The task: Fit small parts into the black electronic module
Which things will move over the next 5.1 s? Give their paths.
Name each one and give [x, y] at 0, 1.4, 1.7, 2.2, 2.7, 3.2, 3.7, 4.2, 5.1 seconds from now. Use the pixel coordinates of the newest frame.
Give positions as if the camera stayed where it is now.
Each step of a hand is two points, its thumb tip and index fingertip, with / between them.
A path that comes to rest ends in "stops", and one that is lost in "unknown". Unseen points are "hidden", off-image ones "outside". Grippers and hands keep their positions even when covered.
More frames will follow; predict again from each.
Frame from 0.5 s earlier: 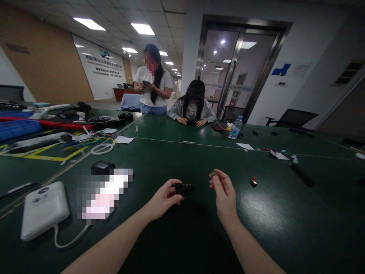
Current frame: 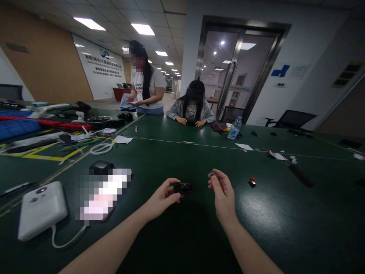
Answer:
small grey metallic part: [213, 173] [212, 174] [212, 174] [212, 174] [212, 173] [212, 173] [210, 173] [209, 173] [189, 187]
right hand: [213, 177]/[212, 170] [214, 176]/[212, 171] [214, 176]/[212, 170] [214, 176]/[213, 171] [213, 176]/[213, 171] [213, 176]/[213, 170] [212, 176]/[212, 171] [210, 176]/[210, 170] [191, 192]/[188, 186]

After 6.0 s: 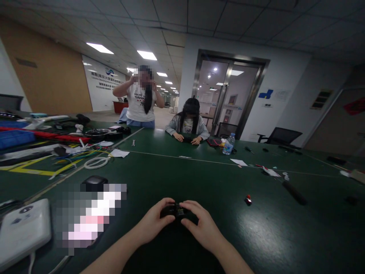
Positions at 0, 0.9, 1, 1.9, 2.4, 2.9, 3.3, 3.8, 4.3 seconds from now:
right hand: [185, 220]/[180, 204] [183, 224]/[180, 207] [184, 223]/[181, 207] [183, 221]/[181, 206] [184, 220]/[181, 207] [181, 221]/[177, 209] [181, 219]/[177, 210] [181, 222]/[177, 210] [181, 221]/[177, 213]

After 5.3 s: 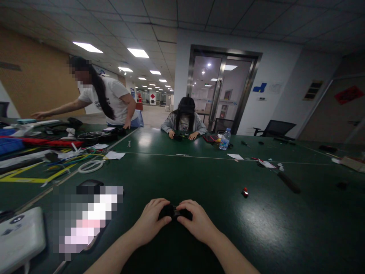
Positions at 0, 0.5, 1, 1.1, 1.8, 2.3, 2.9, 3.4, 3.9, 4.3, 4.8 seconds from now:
small grey metallic part: [177, 212] [177, 213] [177, 212] [177, 212] [176, 213] [177, 213] [176, 213] [177, 212] [186, 199] [202, 187] [216, 180]
right hand: [179, 219]/[175, 210] [179, 219]/[176, 212] [179, 220]/[176, 211] [179, 219]/[176, 212] [178, 220]/[176, 211] [179, 220]/[176, 212] [178, 219]/[175, 212] [180, 217]/[176, 210] [188, 204]/[184, 196] [201, 191]/[200, 183] [218, 182]/[218, 176]

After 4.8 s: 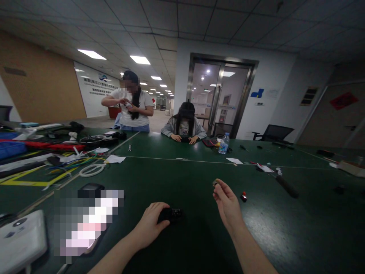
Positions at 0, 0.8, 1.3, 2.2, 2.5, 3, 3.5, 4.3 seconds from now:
left hand: [166, 222]/[170, 209] [167, 222]/[171, 210] [167, 223]/[171, 211] [166, 224]/[171, 208] [168, 223]/[171, 221] [167, 221]/[170, 209] stops

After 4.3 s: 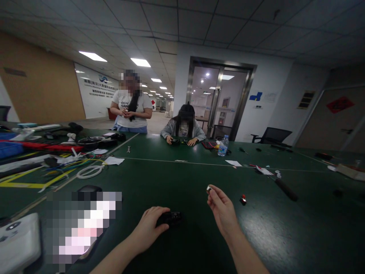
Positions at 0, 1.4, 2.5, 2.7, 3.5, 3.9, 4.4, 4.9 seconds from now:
small grey metallic part: [209, 189] [202, 193] [201, 194] [192, 199] [176, 218] stops
right hand: [211, 191]/[209, 186] [203, 194]/[202, 189] [203, 195]/[201, 190] [194, 202]/[192, 196] [178, 226]/[175, 217] [179, 230]/[176, 212] [179, 226]/[174, 216] [180, 227]/[175, 214]

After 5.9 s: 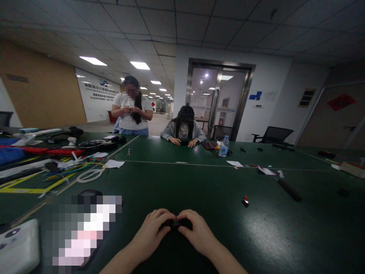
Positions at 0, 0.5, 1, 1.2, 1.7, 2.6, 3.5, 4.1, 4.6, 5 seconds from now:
left hand: [166, 228]/[176, 220] [166, 229]/[173, 213] [166, 229]/[172, 213] [166, 228]/[171, 212] [165, 227]/[169, 216] [165, 226]/[170, 213] [166, 224]/[169, 213] [165, 227]/[170, 214] stops

